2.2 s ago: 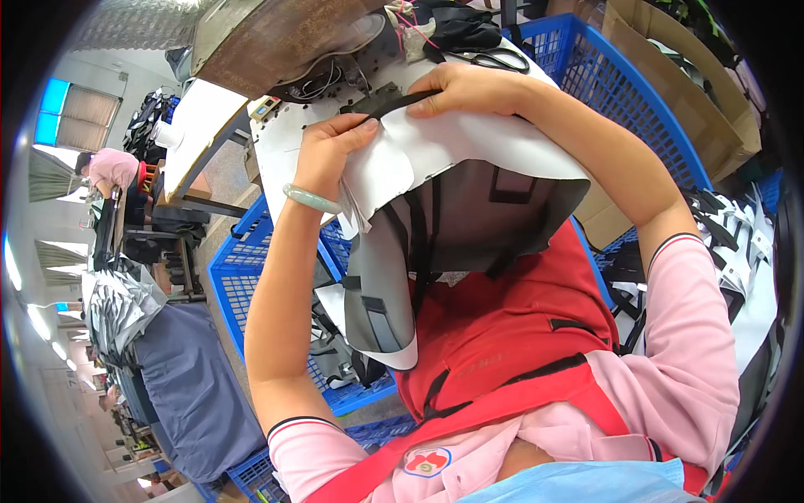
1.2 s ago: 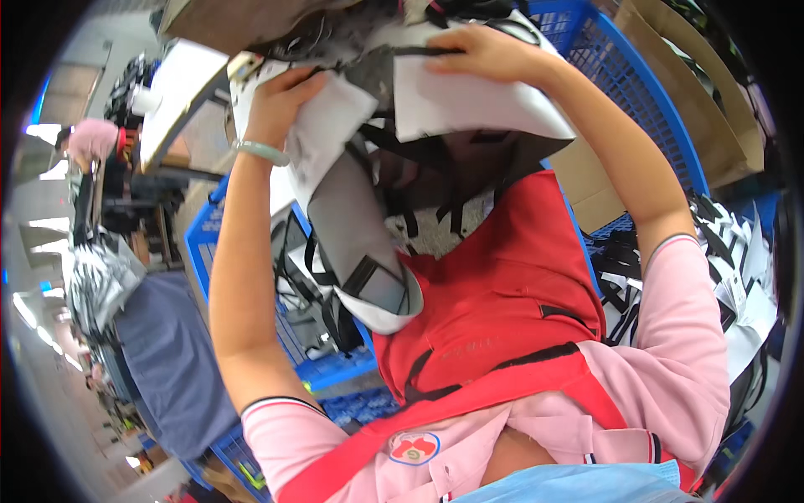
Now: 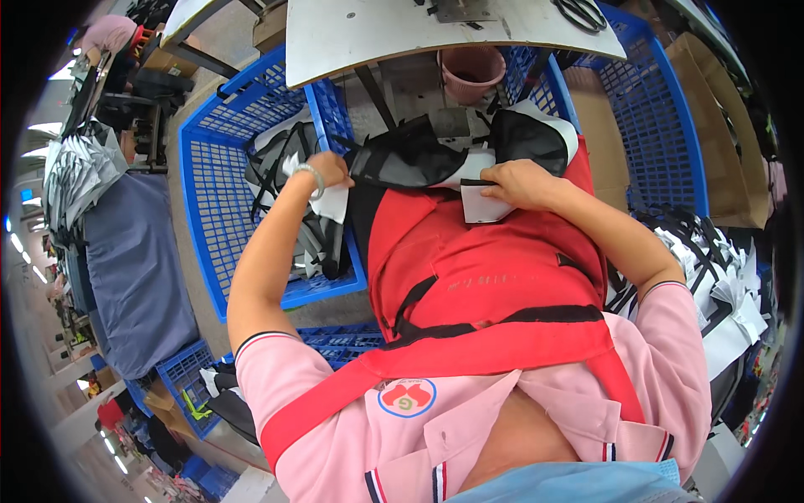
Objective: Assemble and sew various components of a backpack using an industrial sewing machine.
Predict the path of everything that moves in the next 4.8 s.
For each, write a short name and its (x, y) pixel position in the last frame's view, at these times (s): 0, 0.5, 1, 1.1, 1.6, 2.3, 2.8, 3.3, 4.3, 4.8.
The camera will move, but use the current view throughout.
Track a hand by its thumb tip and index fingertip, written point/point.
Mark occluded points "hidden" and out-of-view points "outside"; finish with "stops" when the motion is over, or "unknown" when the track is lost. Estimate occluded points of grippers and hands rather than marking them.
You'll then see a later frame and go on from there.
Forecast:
gray and white backpack panel with black straps: (521, 151) (525, 146) (527, 152) (526, 163) (460, 161) (487, 170) (486, 298) (604, 147) (579, 60) (574, 50)
gray and white backpack panel with black straps: (396, 161) (322, 169) (211, 202) (171, 199) (214, 171) (218, 244) (365, 281) (492, 141) (493, 55) (489, 47)
gray and white backpack panel with black straps: hidden hidden hidden hidden hidden (292, 234) (277, 364) (331, 179) (372, 107) (374, 94)
left hand: (352, 183)/(344, 176) (232, 155)/(238, 145) (45, 244)/(40, 231) unknown
right hand: (488, 193)/(491, 183) (506, 168)/(508, 157) (529, 129)/(529, 118) (523, 142)/(523, 128) (345, 253)/(344, 245) (448, 137)/(446, 123) (502, 239)/(497, 230) (575, 91)/(561, 64) (542, 7)/outside outside

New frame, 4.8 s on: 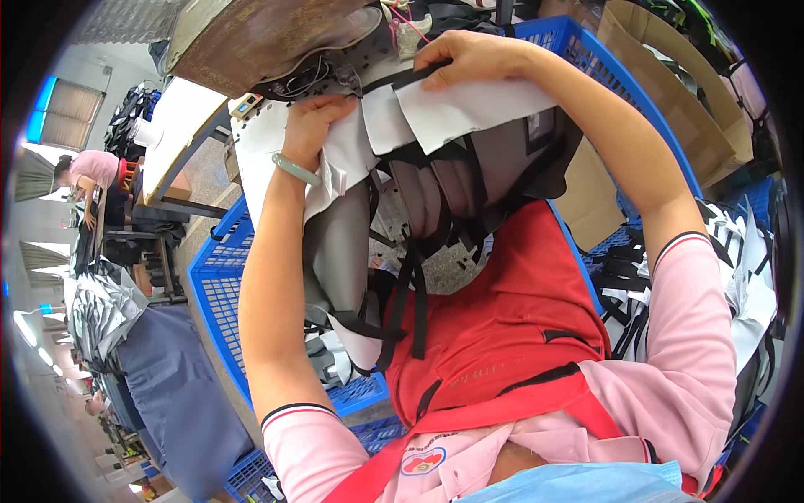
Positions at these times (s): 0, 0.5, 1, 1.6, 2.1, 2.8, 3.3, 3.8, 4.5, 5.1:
gray and white backpack panel with black straps: (496, 132) (562, 167) (751, 259) (738, 338) (722, 327) hidden hidden hidden hidden hidden
gray and white backpack panel with black straps: (415, 170) (497, 203) (726, 109) (722, 300) (699, 316) hidden hidden hidden hidden hidden
gray and white backpack panel with black straps: (339, 233) (364, 252) (371, 304) (362, 296) (380, 314) (420, 308) (487, 254) (486, 276) (474, 170) (457, 147)
gray and white backpack panel with black straps: hidden hidden hidden hidden hidden (289, 349) (300, 337) (347, 380) (360, 254) (363, 226)
left hand: (352, 103)/(356, 100) (370, 196)/(368, 191) (418, 262)/(414, 261) (406, 245)/(401, 243) (392, 245)/(389, 240) (367, 270)/(375, 263) (353, 325)/(357, 318) (394, 284)/(384, 276) (362, 118)/(366, 120) (338, 95)/(338, 91)
right hand: (432, 90)/(428, 80) (522, 120)/(516, 102) unknown

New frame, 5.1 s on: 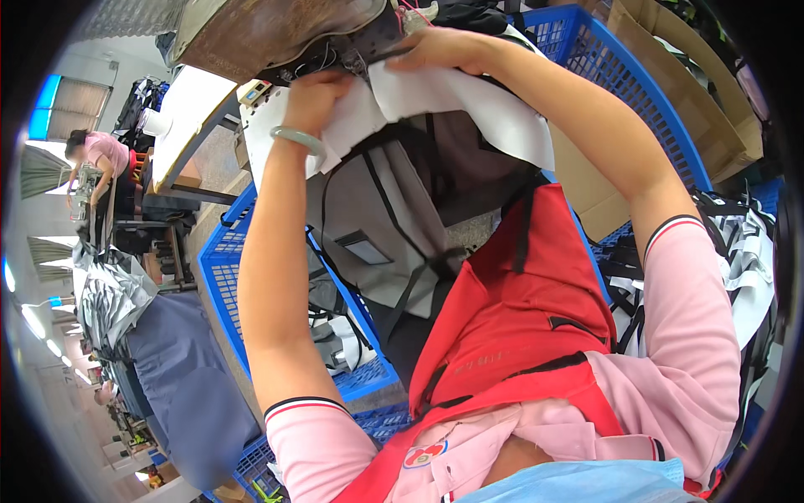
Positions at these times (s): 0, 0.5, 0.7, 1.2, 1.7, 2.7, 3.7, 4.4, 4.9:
gray and white backpack panel with black straps: (465, 132) (522, 187) (495, 238) (495, 243) (503, 227) (495, 220) (756, 370) (732, 434) hidden
gray and white backpack panel with black straps: (371, 207) (352, 283) (420, 346) (403, 326) (381, 273) (366, 303) hidden (709, 450) hidden
left hand: (344, 80)/(345, 77) (431, 308)/(432, 298) (429, 318)/(427, 311) (362, 200)/(359, 192) (347, 99)/(339, 94) (261, 253)/(263, 231) (400, 190)/(393, 160) (477, 227)/(485, 217) (485, 228)/(487, 221)
right hand: (393, 65)/(395, 55) (464, 260)/(409, 243) (469, 305)/(436, 315) (469, 316)/(437, 328) (461, 288)/(420, 297) (473, 192)/(468, 176) unknown

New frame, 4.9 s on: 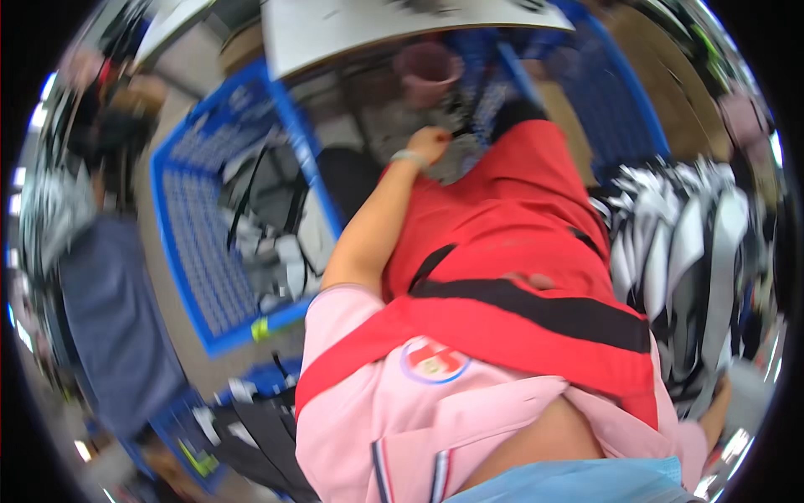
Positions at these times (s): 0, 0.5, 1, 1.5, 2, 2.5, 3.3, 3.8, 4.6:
gray and white backpack panel with black straps: (270, 207) (270, 207) (270, 207) (270, 207) (260, 193) (262, 182) (111, 165) (375, 105) (471, 64)
left hand: (468, 142)/(469, 139) (332, 139)/(329, 132) (322, 250)/(320, 248) (303, 238)/(294, 250) (310, 218)/(298, 233) (315, 210)/(318, 225) (287, 234)/(302, 207) (295, 260)/(290, 251) (400, 5)/(390, 3)
right hand: (762, 265)/(757, 266) (591, 93)/(576, 85) (337, 176)/(330, 177) (338, 180)/(329, 183) (343, 181)/(334, 183) (341, 181)/(331, 182) (270, 122)/(277, 158) (431, 132)/(407, 119) (465, 8)/(450, 1)

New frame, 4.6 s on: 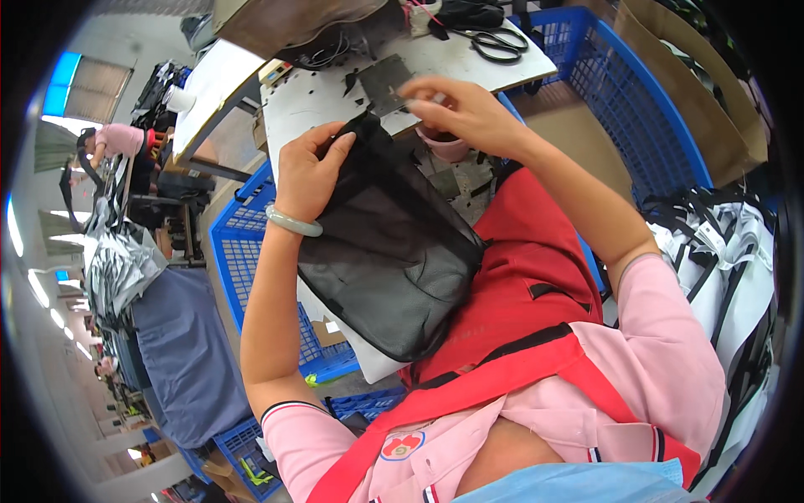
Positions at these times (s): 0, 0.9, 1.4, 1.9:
gray and white backpack panel with black straps: (383, 251) (395, 214) (395, 208) (382, 211)
left hand: (353, 136)/(349, 128) (382, 91)/(380, 87) (371, 70)/(371, 70) (348, 75)/(348, 74)
right hand: (417, 119)/(408, 105) (396, 85)/(402, 86) (384, 65)/(388, 68) (398, 75)/(399, 82)

